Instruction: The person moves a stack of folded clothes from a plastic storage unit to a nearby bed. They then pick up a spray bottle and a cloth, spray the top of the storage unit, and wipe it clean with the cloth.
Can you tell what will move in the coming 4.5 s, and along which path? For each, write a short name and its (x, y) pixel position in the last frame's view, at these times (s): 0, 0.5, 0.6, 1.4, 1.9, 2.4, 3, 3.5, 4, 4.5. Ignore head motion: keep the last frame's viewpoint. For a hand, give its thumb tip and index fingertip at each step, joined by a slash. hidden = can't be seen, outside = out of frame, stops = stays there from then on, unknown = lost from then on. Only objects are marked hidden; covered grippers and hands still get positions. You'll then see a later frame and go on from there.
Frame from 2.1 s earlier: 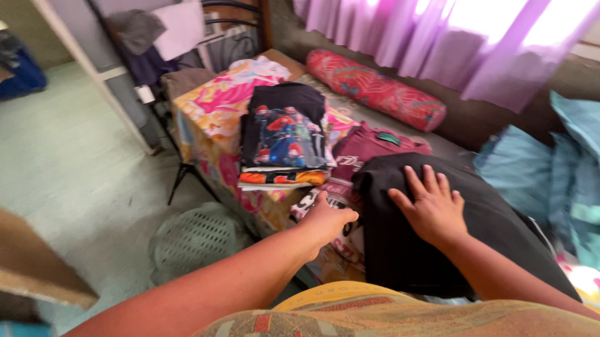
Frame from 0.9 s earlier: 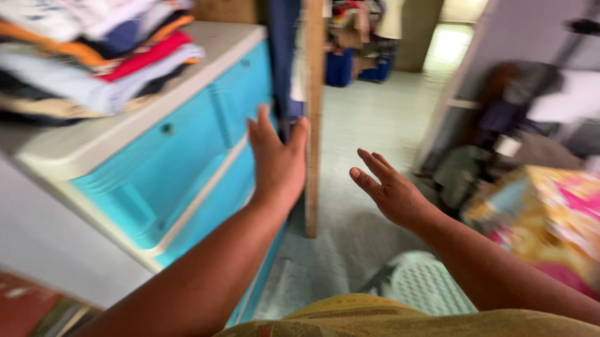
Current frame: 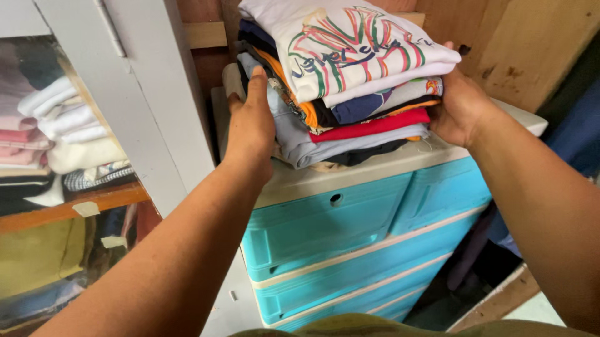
stack of folded clothes with white printed shirt on top: (342, 82) (352, 80) (360, 81) (391, 135) (552, 242) hidden hidden hidden hidden hidden
left hand: (257, 70)/(234, 93) (287, 61)/(290, 90) (289, 62)/(280, 98) (329, 90)/(311, 108) (451, 150)/(425, 133) outside outside unknown
right hand: (449, 41)/(401, 56) (401, 58)/(372, 71) (406, 57)/(375, 70) (502, 110)/(449, 106) outside unknown

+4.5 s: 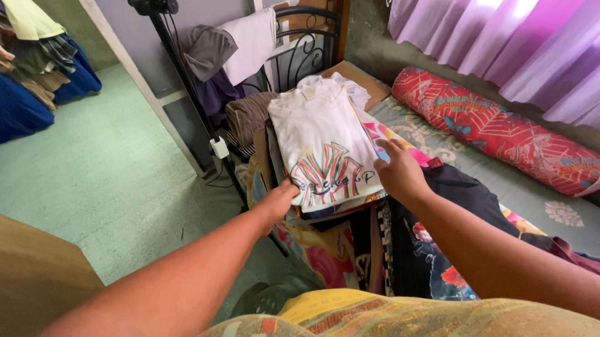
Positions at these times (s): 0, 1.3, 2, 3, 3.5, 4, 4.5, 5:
stack of folded clothes with white printed shirt on top: (323, 150) (306, 303) stops
left hand: (299, 189)/(303, 178) (203, 303)/(153, 250) outside outside unknown
right hand: (378, 161)/(379, 141) (226, 270)/(216, 222) outside outside outside outside outside outside

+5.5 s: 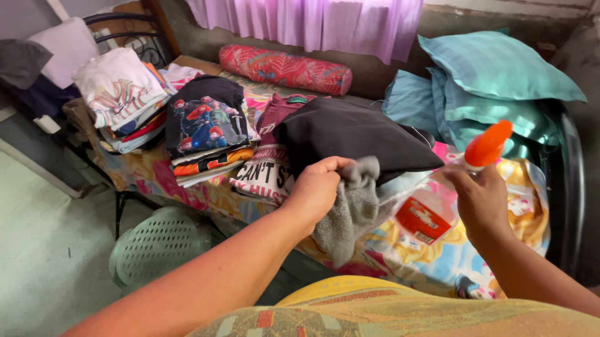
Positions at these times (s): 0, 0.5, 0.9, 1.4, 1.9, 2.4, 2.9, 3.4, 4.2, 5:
clear spray bottle with orange trigger head: (443, 192) (267, 253) (146, 302) outside outside hidden outside outside outside outside
gray cleaning cloth: (349, 206) (257, 216) (94, 295) outside hidden hidden hidden hidden hidden hidden
left hand: (340, 178)/(359, 165) (288, 173)/(277, 163) (168, 228)/(173, 201) outside unknown
right hand: (449, 171)/(453, 165) (284, 176)/(273, 168) (161, 241)/(147, 226) outside unknown

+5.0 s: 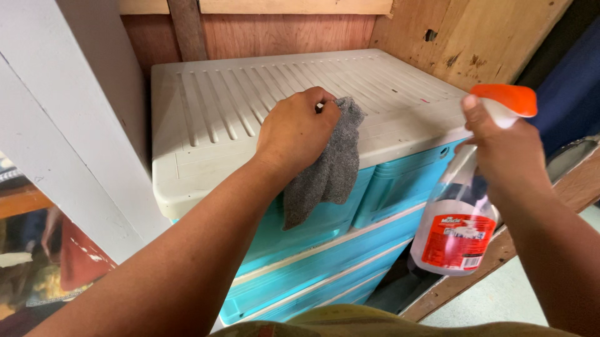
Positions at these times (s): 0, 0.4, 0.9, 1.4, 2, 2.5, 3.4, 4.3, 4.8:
clear spray bottle with orange trigger head: (464, 192) (481, 194) (442, 203) (362, 216) (327, 218) (351, 211) (378, 217) (350, 207) (338, 207)
gray cleaning cloth: (328, 164) (328, 164) (326, 149) (268, 148) (230, 180) (255, 184) (293, 179) (356, 158) (414, 145)
left hand: (331, 107)/(331, 111) (332, 108)/(330, 108) (323, 81)/(323, 86) (230, 67)/(240, 78) (184, 97)/(204, 98) (219, 106)/(234, 107) (275, 120)/(291, 126) (364, 92)/(359, 97) (362, 99)/(352, 101)
right hand: (467, 99)/(468, 114) (496, 106)/(496, 125) (444, 106)/(430, 132) (331, 118)/(331, 141) (296, 117)/(296, 139) (337, 109)/(333, 128) (371, 119)/(362, 132) (356, 129)/(338, 109) (423, 111)/(421, 81)

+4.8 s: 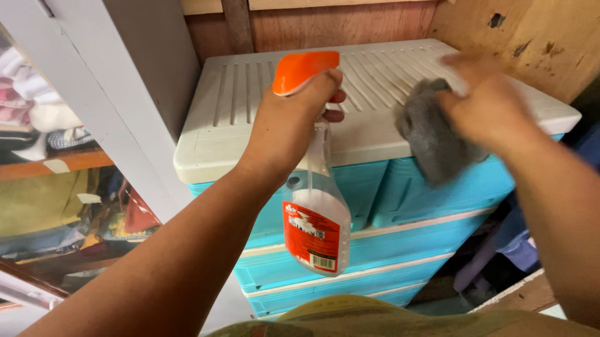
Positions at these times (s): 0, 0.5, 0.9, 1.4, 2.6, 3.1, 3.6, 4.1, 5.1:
clear spray bottle with orange trigger head: (314, 183) (321, 194) (330, 186) (314, 189) (192, 215) (227, 217) (234, 217) stops
gray cleaning cloth: (433, 133) (499, 123) (393, 155) (414, 121) hidden (254, 84) (251, 103) (334, 108) (291, 121)
left hand: (333, 74)/(337, 79) (354, 94)/(337, 110) (360, 90)/(349, 107) (329, 85)/(326, 94) (209, 103)/(215, 114) (228, 111)/(235, 112) (234, 120)/(237, 113) (238, 106)/(239, 124) (255, 122)/(247, 122)
right hand: (443, 95)/(445, 61) (483, 88)/(486, 76) (345, 121)/(340, 115) (412, 112)/(405, 89) (220, 119)/(208, 115) (229, 77)/(238, 72) (238, 103)/(238, 96) (329, 109)/(324, 101) (293, 144)/(264, 132)

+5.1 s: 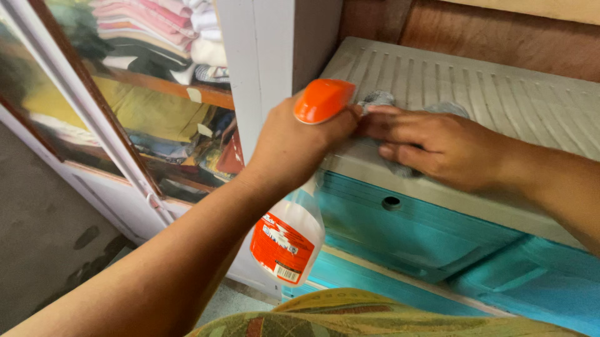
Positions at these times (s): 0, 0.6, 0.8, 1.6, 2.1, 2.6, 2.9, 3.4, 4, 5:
clear spray bottle with orange trigger head: (295, 198) (299, 206) (299, 206) (294, 212) (297, 206) (305, 207) (301, 209) (295, 208) (299, 197) (283, 203)
gray cleaning cloth: (398, 126) (391, 45) (378, 56) (369, 59) (352, 82) (362, 114) (362, 82) (368, 51) (351, 74) hidden
left hand: (356, 114)/(349, 110) (348, 110)/(340, 117) (349, 109)/(340, 118) (343, 109)/(337, 115) (338, 107)/(337, 109) (339, 110)/(344, 115) (339, 106)/(338, 113) (338, 108)/(335, 112) (327, 102)/(327, 111) (320, 109)/(315, 107)
right hand: (388, 151)/(364, 127) (377, 38)/(380, 21) (372, 49)/(372, 44) (366, 52)/(364, 43) (357, 88)/(351, 86) (348, 114)/(328, 98) (351, 84)/(344, 74) (363, 48)/(367, 44) (358, 92)/(350, 81) (321, 150)/(313, 136)

